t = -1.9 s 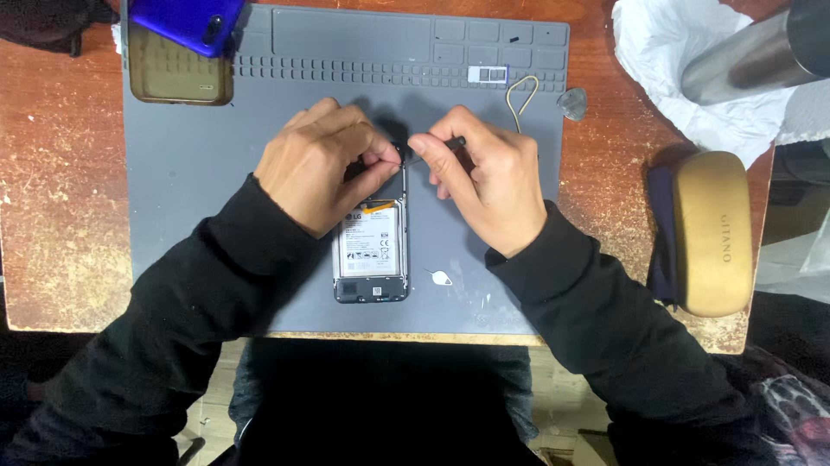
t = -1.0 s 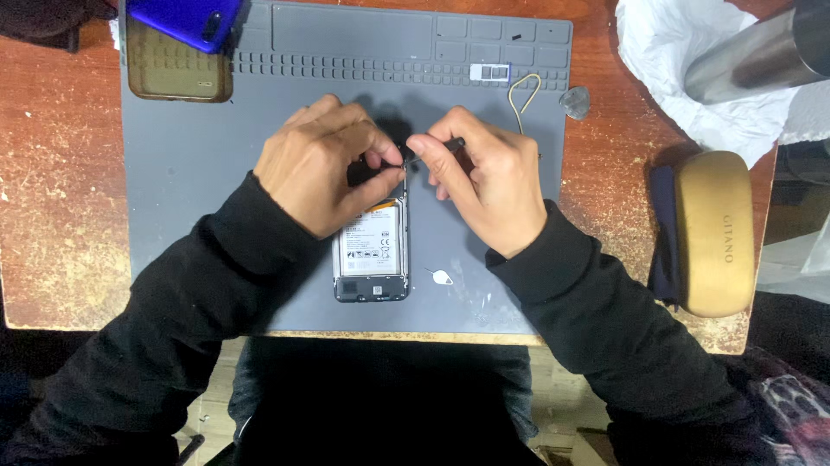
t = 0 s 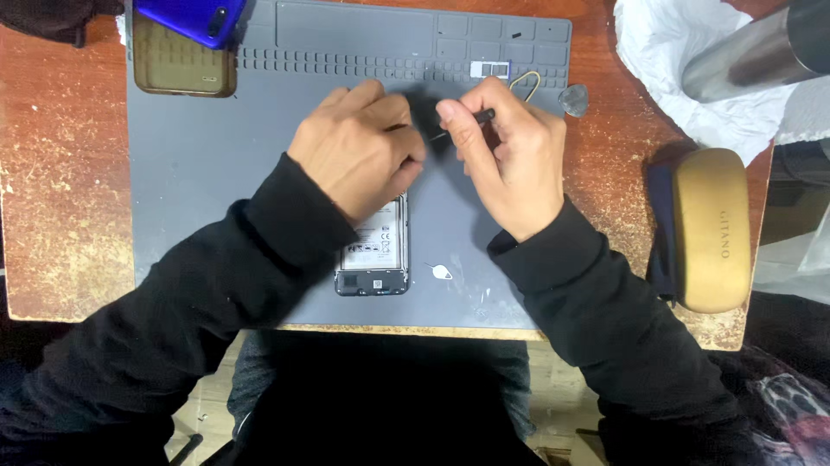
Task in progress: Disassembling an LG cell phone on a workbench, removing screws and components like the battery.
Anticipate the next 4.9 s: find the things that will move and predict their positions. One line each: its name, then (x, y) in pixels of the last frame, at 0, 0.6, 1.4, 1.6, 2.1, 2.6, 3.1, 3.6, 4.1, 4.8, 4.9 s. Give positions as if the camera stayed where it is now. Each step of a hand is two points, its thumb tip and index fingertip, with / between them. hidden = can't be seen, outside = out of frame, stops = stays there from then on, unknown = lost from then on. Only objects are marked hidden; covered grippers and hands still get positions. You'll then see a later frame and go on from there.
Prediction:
black precision screwdriver: (467, 123) (469, 126) (443, 143) (443, 143) (447, 141) (445, 141) (462, 130) (456, 133) (452, 127) (448, 133) (447, 134)
left hand: (408, 138)/(396, 163) (400, 153)/(399, 155) (398, 156)/(392, 159) (397, 156)/(390, 158) (396, 154)/(388, 157) (393, 151)/(390, 155) (411, 161)/(405, 130) (399, 161)/(383, 141) (406, 150)/(391, 144) (389, 154)/(382, 156) (389, 157)/(382, 159)
right hand: (447, 104)/(461, 134) (448, 107)/(461, 135) (424, 131)/(438, 151) (422, 132)/(438, 151) (428, 127)/(443, 148) (426, 126)/(443, 148) (443, 112)/(458, 137) (441, 116)/(454, 142) (436, 109)/(448, 137) (434, 116)/(439, 142) (433, 116)/(438, 142)

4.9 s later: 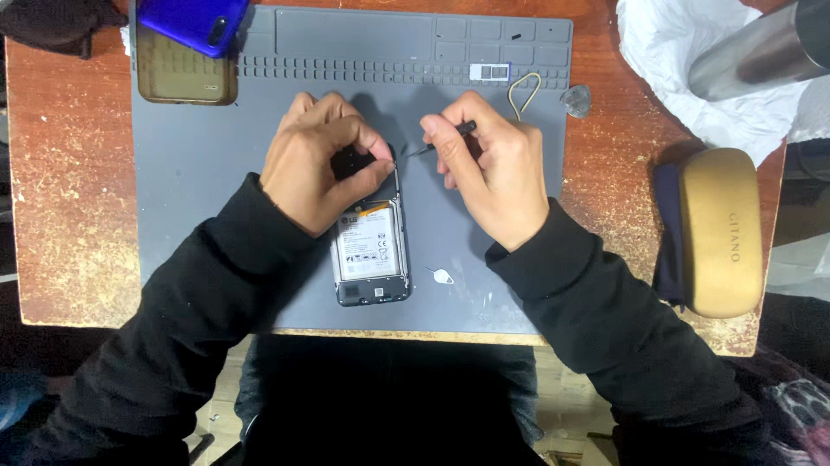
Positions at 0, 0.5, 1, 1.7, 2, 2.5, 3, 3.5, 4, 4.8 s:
right hand: (430, 121)/(436, 147) (424, 128)/(428, 154) (418, 133)/(426, 158) (417, 134)/(424, 157) (417, 133)/(421, 156) stops

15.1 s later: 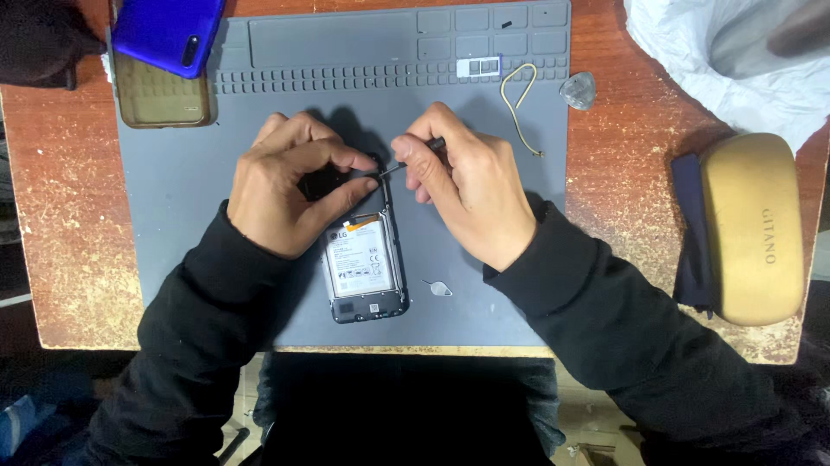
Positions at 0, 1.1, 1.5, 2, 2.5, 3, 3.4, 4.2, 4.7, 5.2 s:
black precision screwdriver: (414, 159) (419, 153) (438, 138) (396, 144) hidden hidden hidden (390, 149) (390, 149) hidden
left hand: (371, 182)/(369, 164) (375, 181)/(372, 172) (373, 179)/(367, 174) (364, 186)/(357, 186) (367, 174)/(354, 174) (355, 167)/(332, 170) (349, 162)/(329, 168) (353, 167)/(331, 171) stops
right hand: (402, 144)/(412, 162) (406, 136)/(412, 159) (416, 128)/(418, 147) (389, 145)/(383, 138) (356, 182)/(359, 173) (368, 172)/(361, 174) (371, 169)/(360, 171) (372, 173)/(368, 177) (373, 172)/(371, 175) (373, 168)/(373, 171)

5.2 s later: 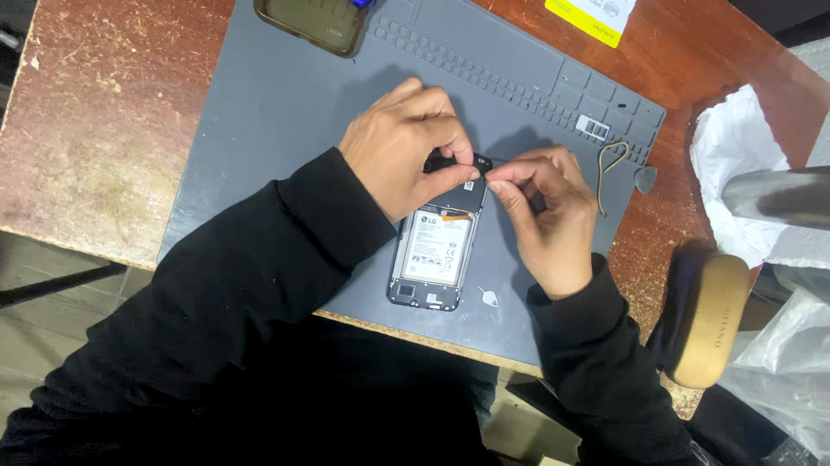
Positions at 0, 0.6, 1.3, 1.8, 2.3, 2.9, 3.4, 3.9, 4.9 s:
black precision screwdriver: hidden hidden hidden hidden hidden (535, 169) (538, 202) stops
left hand: (476, 168)/(457, 164) (474, 167)/(458, 163) (475, 168)/(456, 164) (474, 170)/(456, 165) (474, 168)/(456, 164) (478, 167)/(462, 160) (482, 176)/(485, 148) stops
right hand: (497, 176)/(493, 178) (496, 177)/(496, 177) (497, 178)/(499, 178) (500, 179)/(499, 177) (504, 177)/(503, 180) (533, 170)/(537, 168) (526, 200)/(519, 199) stops

